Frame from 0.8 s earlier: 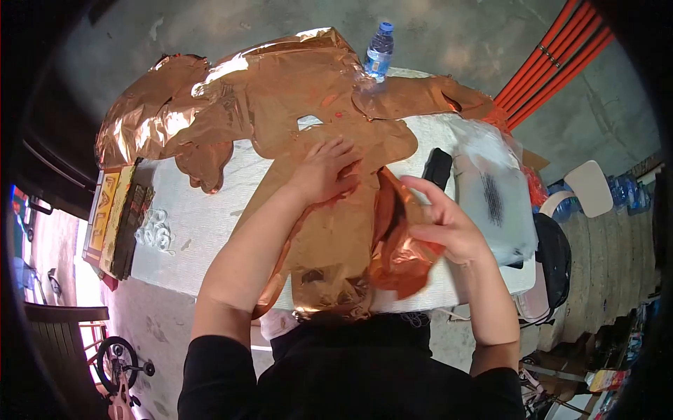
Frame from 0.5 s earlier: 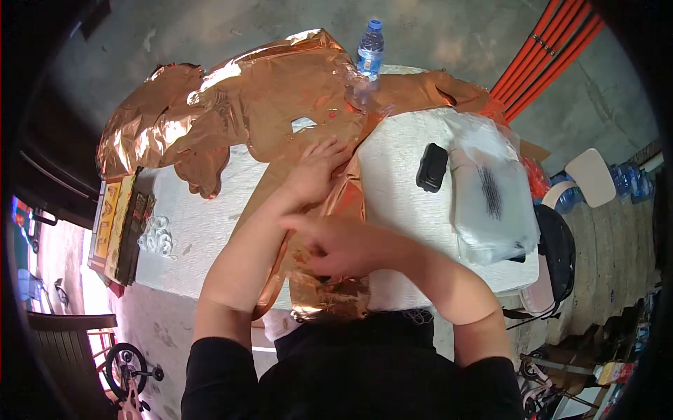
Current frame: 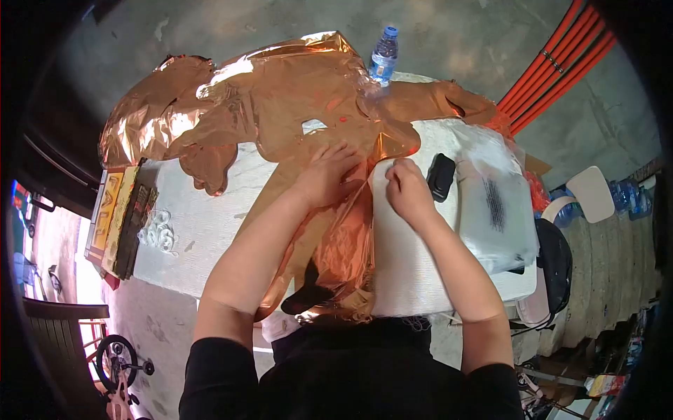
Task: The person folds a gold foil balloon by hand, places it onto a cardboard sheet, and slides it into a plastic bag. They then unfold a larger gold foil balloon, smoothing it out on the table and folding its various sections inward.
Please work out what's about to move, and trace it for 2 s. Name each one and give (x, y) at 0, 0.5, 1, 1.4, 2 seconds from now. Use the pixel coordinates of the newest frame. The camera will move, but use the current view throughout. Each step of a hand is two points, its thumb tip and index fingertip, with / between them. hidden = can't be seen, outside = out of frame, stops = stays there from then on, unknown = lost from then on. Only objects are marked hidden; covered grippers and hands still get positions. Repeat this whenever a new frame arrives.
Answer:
left hand: (355, 183)/(359, 158) (340, 193)/(349, 179) (349, 174)/(357, 164) (345, 175)/(351, 165) (344, 179)/(347, 167)
right hand: (390, 173)/(389, 171) (335, 164)/(339, 131) (379, 141)/(372, 135) (357, 116)/(352, 115) (355, 113)/(354, 114)

